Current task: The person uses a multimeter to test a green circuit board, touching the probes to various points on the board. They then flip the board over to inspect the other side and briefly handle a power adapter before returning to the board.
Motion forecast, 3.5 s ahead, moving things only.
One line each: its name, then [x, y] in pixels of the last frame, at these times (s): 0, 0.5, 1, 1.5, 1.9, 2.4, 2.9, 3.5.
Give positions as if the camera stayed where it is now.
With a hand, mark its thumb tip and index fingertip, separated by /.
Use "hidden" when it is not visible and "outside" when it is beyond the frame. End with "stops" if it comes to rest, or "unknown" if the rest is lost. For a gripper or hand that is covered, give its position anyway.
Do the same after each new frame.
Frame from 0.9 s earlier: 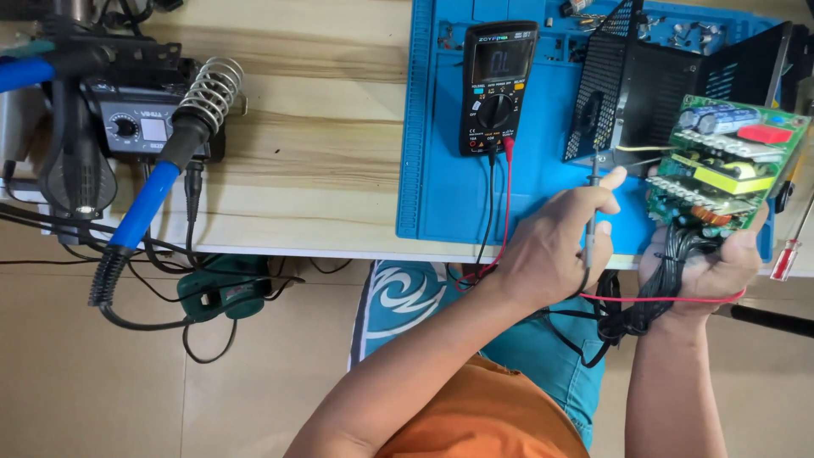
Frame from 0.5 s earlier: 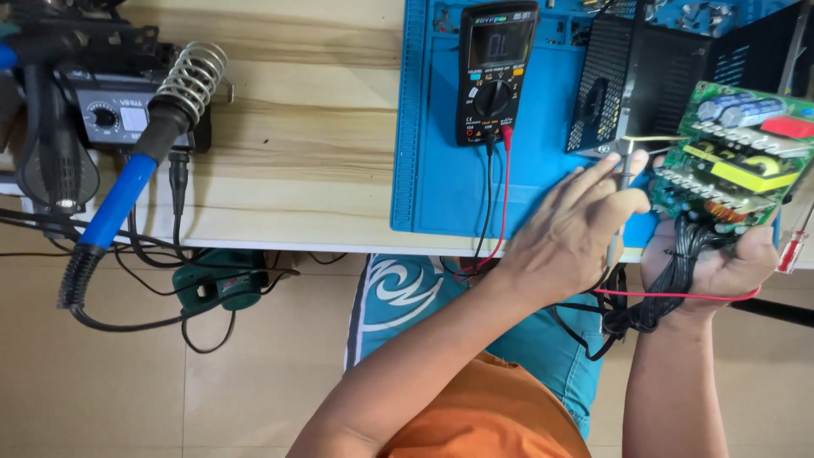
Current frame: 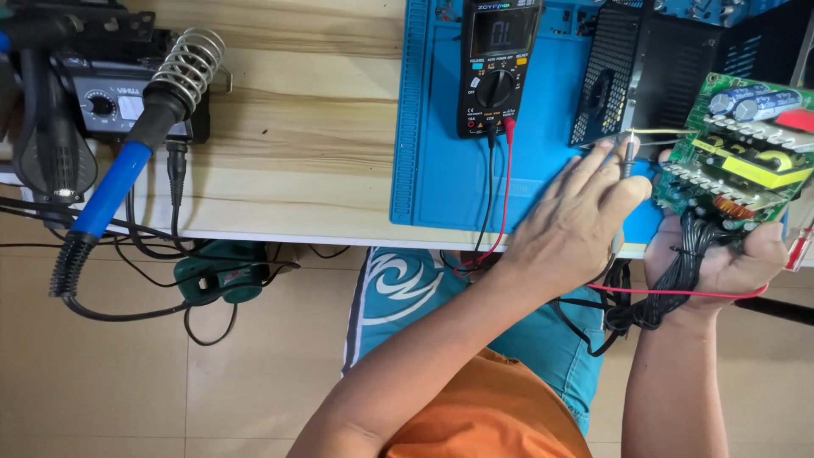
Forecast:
green circuit board: [741, 150] [744, 149] [711, 156] [671, 169] [660, 165] stops
black multimeter probe: [625, 184] [626, 182] [604, 199] [587, 176] [568, 151] [554, 147] [580, 146] [601, 132]
red multimeter probe: hidden hidden [737, 210] [733, 187] [726, 186] [726, 189] [729, 193] [719, 192]
bundled black power cord: [672, 277] [668, 274] [626, 280] [609, 283] [632, 298] [622, 309] [626, 313] [607, 312]
left hand: [607, 218]/[642, 194] [608, 209]/[641, 195] [621, 218]/[631, 204] [620, 187]/[613, 167] [609, 121]/[610, 116] [587, 130]/[595, 118] [623, 157]/[598, 116] [648, 136]/[625, 110]
right hand: [766, 228]/[760, 143] [700, 211]/[757, 198] [708, 234]/[729, 180] [630, 245]/[727, 190] [621, 241]/[716, 181] [618, 223]/[712, 186] [619, 222]/[709, 192] [633, 222]/[702, 191]

